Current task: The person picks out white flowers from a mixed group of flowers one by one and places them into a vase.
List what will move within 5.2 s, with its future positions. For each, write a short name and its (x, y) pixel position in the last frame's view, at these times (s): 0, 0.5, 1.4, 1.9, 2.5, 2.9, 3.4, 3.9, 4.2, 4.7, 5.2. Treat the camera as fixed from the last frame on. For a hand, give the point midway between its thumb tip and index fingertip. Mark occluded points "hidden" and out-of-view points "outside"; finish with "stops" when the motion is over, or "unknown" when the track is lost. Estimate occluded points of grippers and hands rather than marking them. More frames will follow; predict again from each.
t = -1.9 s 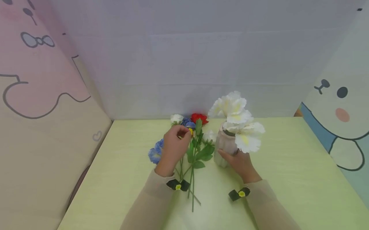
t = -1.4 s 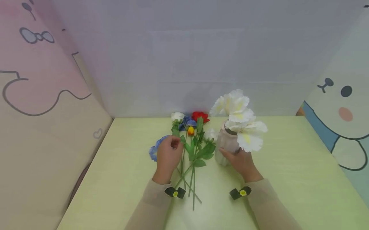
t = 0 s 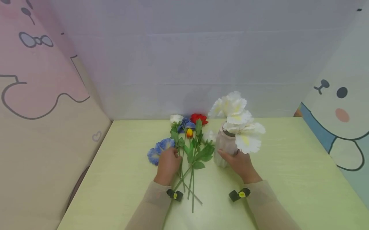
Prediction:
small white rose with leafy stem: (176, 137) (176, 137) (172, 133) (171, 128) (167, 127) (160, 128) (153, 136) (148, 134) (143, 135) (137, 135) (144, 130)
left hand: (178, 154) (177, 154) (178, 149) (176, 146) (176, 144) (175, 144) (176, 142) (170, 139) (167, 138) (166, 137) (172, 132)

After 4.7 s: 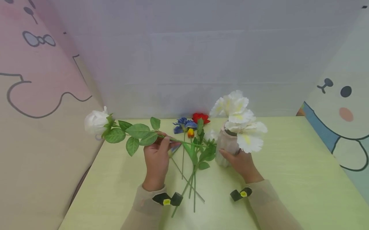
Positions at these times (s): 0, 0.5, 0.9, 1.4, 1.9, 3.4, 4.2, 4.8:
small white rose with leafy stem: (140, 132) (147, 128) (151, 122) (157, 113) (155, 112) (180, 114) (202, 107) (211, 107)
left hand: (168, 136) (174, 131) (179, 127) (185, 121) (184, 118) (206, 119) (222, 117) (222, 122)

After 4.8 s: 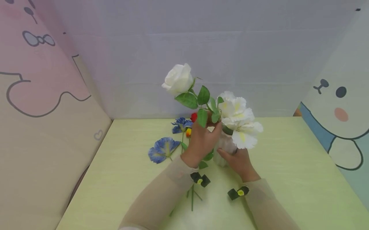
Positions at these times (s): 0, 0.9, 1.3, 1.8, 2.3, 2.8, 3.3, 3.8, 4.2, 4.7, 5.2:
small white rose with leafy stem: (208, 106) (213, 106) (215, 110) (218, 108) (222, 114) stops
left hand: (219, 121) (218, 125) (216, 116) (217, 112) (217, 121) (221, 122) (219, 123) (210, 121) (194, 126) (195, 141) (198, 159)

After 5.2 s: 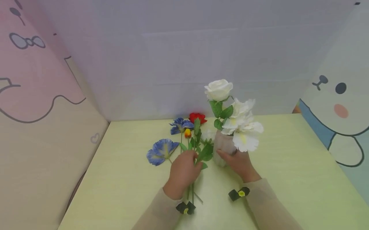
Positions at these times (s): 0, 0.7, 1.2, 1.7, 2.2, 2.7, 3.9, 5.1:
large white rose with leafy stem: (201, 158) (201, 158) (199, 160) (200, 157) (199, 152) (195, 145) (178, 138) (151, 137)
left hand: (198, 161) (184, 173) (186, 174) (193, 169) (194, 166) (193, 160) (187, 146) (169, 137)

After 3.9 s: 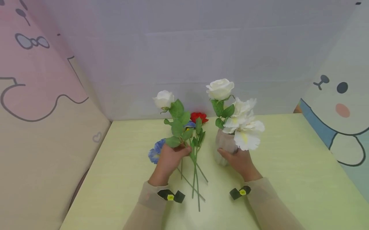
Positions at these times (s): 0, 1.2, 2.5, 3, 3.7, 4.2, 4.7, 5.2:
large white rose with leafy stem: (180, 136) (155, 134) (149, 132) (155, 130) (165, 120) (185, 100) (196, 103) (205, 108)
left hand: (189, 145) (171, 136) (172, 131) (178, 129) (188, 120) (202, 112) (210, 115) (218, 121)

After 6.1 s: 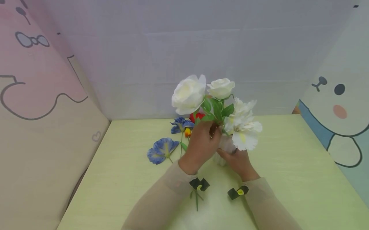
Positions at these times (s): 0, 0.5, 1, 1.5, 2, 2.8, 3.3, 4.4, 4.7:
large white rose with leafy stem: (208, 114) (213, 113) (214, 114) (210, 113) (211, 114) (216, 118) (218, 122) (220, 126) (219, 126)
left hand: (218, 130) (222, 130) (218, 123) (214, 118) (213, 115) (218, 122) (218, 124) (218, 128) (217, 128)

